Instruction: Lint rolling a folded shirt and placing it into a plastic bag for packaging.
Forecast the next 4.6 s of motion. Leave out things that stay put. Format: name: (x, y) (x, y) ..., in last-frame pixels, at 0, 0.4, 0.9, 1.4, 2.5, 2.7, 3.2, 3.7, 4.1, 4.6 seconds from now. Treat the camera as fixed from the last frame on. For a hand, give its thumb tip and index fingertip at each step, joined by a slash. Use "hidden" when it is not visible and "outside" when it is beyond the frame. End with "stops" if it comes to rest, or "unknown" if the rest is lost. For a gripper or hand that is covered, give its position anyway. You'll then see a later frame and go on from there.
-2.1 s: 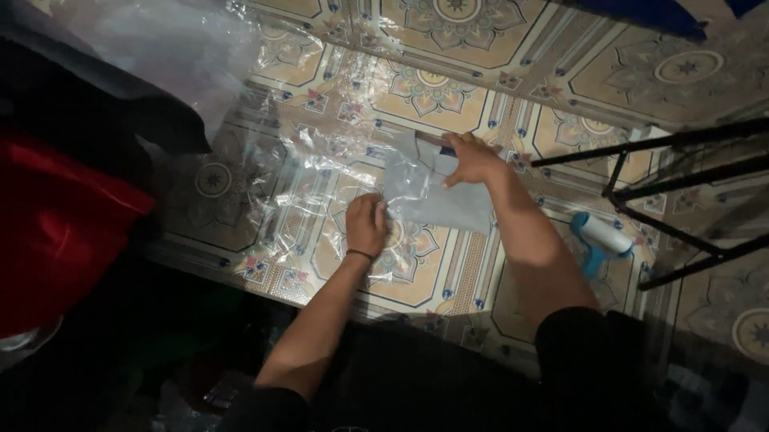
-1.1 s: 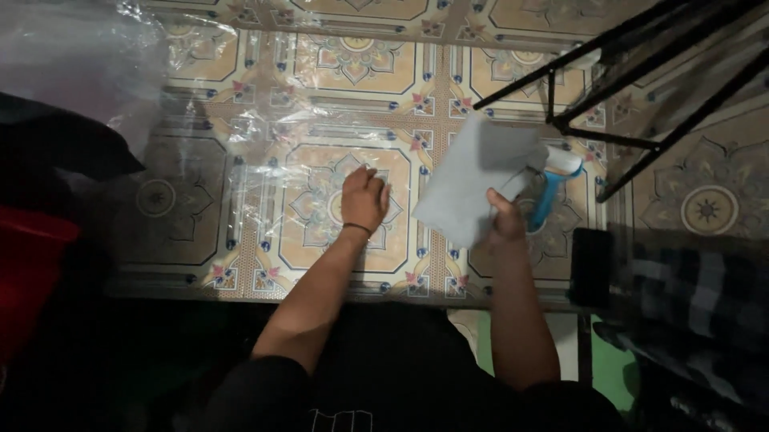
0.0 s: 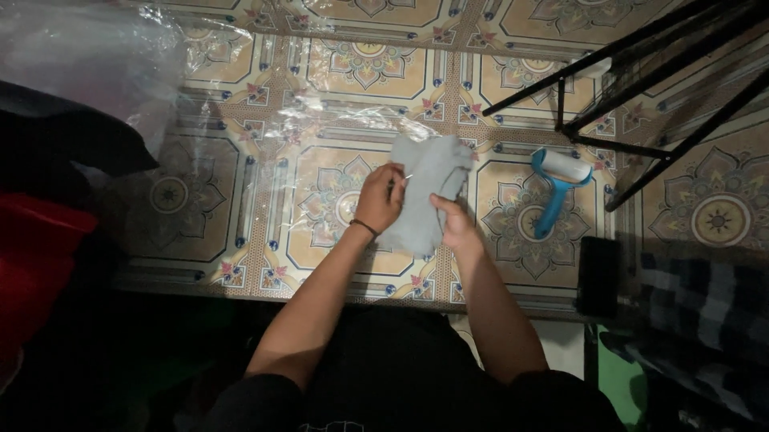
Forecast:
folded grey shirt: (424, 192) (401, 160) (381, 141) (376, 141) (376, 136) (361, 154) (373, 204) (377, 205) (365, 201) (365, 201)
clear plastic packaging bag: (354, 180) (380, 171) (376, 161) (374, 170) (381, 174) (362, 164) (375, 199) (378, 199) (364, 198) (364, 198)
spare clear plastic bag: (258, 58) (258, 58) (258, 58) (258, 58) (258, 58) (258, 58) (258, 58) (258, 58) (248, 54) (237, 50)
left hand: (406, 178)/(400, 184) (437, 196)/(434, 196) (378, 191)/(366, 178) (374, 226)/(373, 222) (368, 163)/(371, 145) (391, 168)/(374, 149) (375, 207)/(371, 179) (328, 157)/(326, 147) (267, 113)/(247, 101) (248, 112)/(231, 96)
right hand: (436, 187)/(424, 186) (417, 171)/(409, 179) (385, 155)/(396, 160) (381, 162)/(402, 165) (495, 198)/(488, 194) (501, 169)/(502, 165) (381, 210)/(391, 177) (403, 188)/(424, 165) (378, 152)/(388, 129) (315, 108)/(309, 84)

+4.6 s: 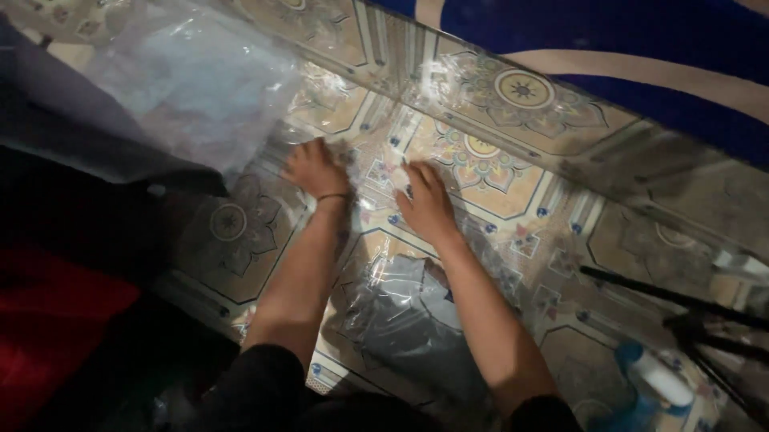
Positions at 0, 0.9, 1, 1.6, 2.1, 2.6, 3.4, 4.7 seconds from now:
folded grey shirt: (415, 326) (415, 326) (415, 326) (415, 326) (415, 326) (415, 326) (442, 334) (468, 298)
clear plastic packaging bag: (418, 314) (418, 314) (418, 314) (418, 314) (418, 314) (418, 314) (444, 325) (476, 275)
spare clear plastic bag: (342, 126) (201, 59) hidden hidden hidden hidden hidden hidden
left hand: (333, 161)/(323, 144) (154, 21)/(139, 14) (203, 54)/(195, 28) (306, 114)/(277, 114) (290, 113)/(268, 118) (327, 129)/(310, 111) (445, 287)/(445, 261) (402, 166)/(400, 170)
right hand: (398, 193)/(402, 167) (417, 202)/(419, 176) (413, 207)/(416, 184) (344, 184)/(338, 161) (310, 176)/(298, 147) (342, 180)/(338, 158) (476, 309)/(495, 290) (621, 294)/(619, 303)

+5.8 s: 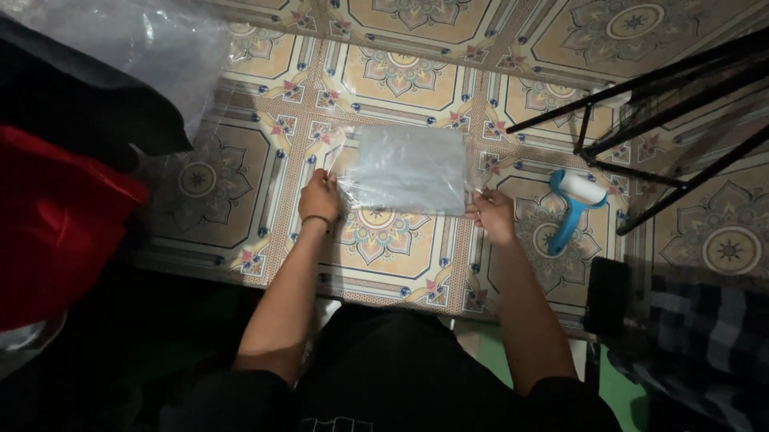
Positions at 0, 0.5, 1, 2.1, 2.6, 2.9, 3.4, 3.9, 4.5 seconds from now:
left hand: (332, 176)/(330, 183) (346, 187)/(332, 171) (415, 174)/(416, 147) (412, 173)/(412, 149) (411, 174)/(405, 146) (411, 172)/(405, 146) (403, 174)/(399, 145) (399, 173)/(387, 145) (398, 175)/(388, 145)
right hand: (476, 193)/(477, 195) (474, 182)/(493, 168) (419, 168)/(426, 137) stops

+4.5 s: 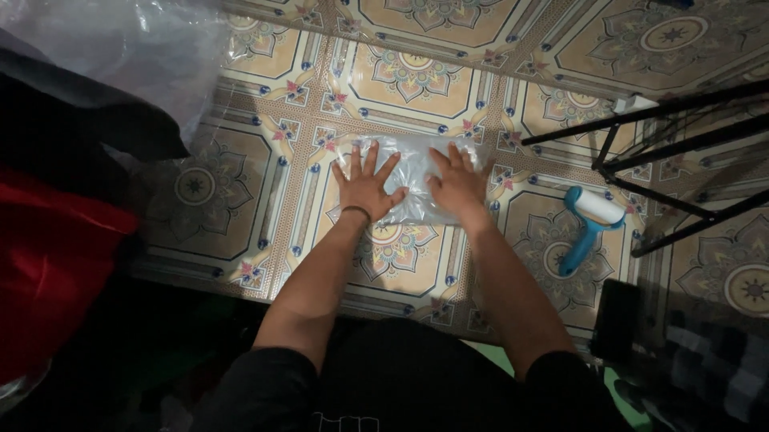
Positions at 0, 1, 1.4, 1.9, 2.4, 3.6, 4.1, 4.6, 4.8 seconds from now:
folded grey shirt: (412, 180) (420, 182) (425, 187) (430, 136) (416, 217) (420, 148) stops
clear plastic packaging bag: (412, 180) (418, 182) (423, 187) (430, 136) (413, 217) (420, 148) stops
left hand: (407, 190)/(398, 156) (396, 174)/(398, 153) (385, 155)/(390, 147) (386, 127)/(392, 119) (383, 255)/(378, 228) (416, 146)/(408, 118) stops
right hand: (430, 175)/(432, 148) (447, 165)/(442, 131) (456, 171)/(452, 154) (474, 142)/(473, 127) (435, 260)/(446, 237) (431, 144)/(447, 118) stops

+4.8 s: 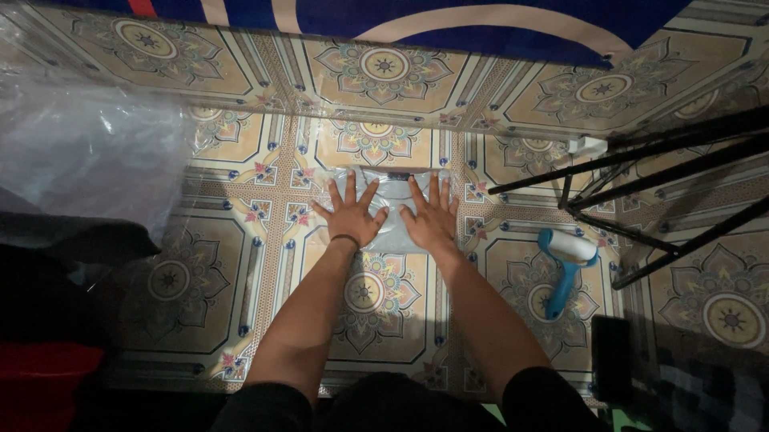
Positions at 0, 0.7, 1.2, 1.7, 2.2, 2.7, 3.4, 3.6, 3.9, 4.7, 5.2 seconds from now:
left hand: (384, 210)/(375, 183) (383, 210)/(369, 181) (384, 210)/(370, 181) (384, 210)/(370, 181) (384, 209)/(370, 181) (385, 209)/(370, 181) (384, 210)/(369, 180) (383, 210)/(369, 181) (384, 209)/(370, 181) (346, 202)/(318, 189) (344, 198)/(335, 196)
right hand: (401, 205)/(413, 179) (401, 204)/(412, 178) (401, 203)/(412, 177) (401, 205)/(412, 178) (400, 205)/(411, 178) (400, 205)/(412, 179) (400, 204)/(411, 178) (400, 204)/(411, 178) (400, 203)/(411, 178) (439, 197)/(470, 187) (446, 194)/(455, 203)

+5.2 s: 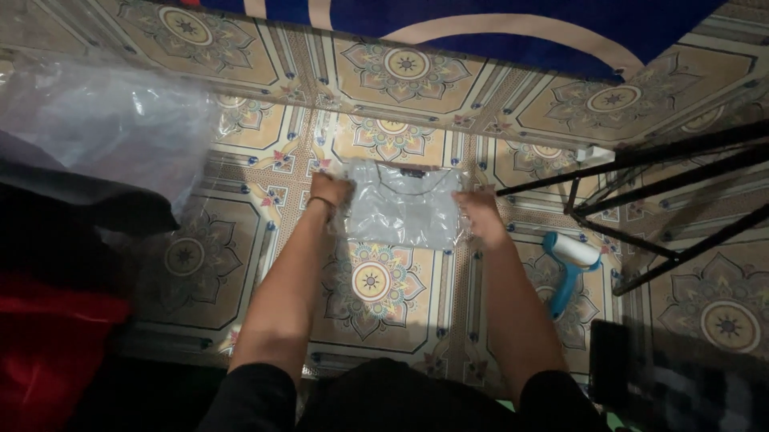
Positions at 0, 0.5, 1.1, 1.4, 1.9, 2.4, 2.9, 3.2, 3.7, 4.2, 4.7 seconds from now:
folded grey shirt: (402, 204) (402, 219) (330, 274) (278, 374) outside outside outside outside outside hidden hidden
clear plastic packaging bag: (402, 204) (402, 219) (328, 275) (276, 375) outside outside outside outside outside hidden hidden
left hand: (354, 188)/(345, 186) (340, 202)/(339, 194) (270, 291)/(257, 285) (225, 393)/(206, 388) outside outside outside outside unknown
right hand: (453, 189)/(460, 199) (446, 212)/(456, 210) (378, 214)/(385, 200) (316, 275)/(318, 257) (306, 425)/(295, 406) outside outside outside unknown

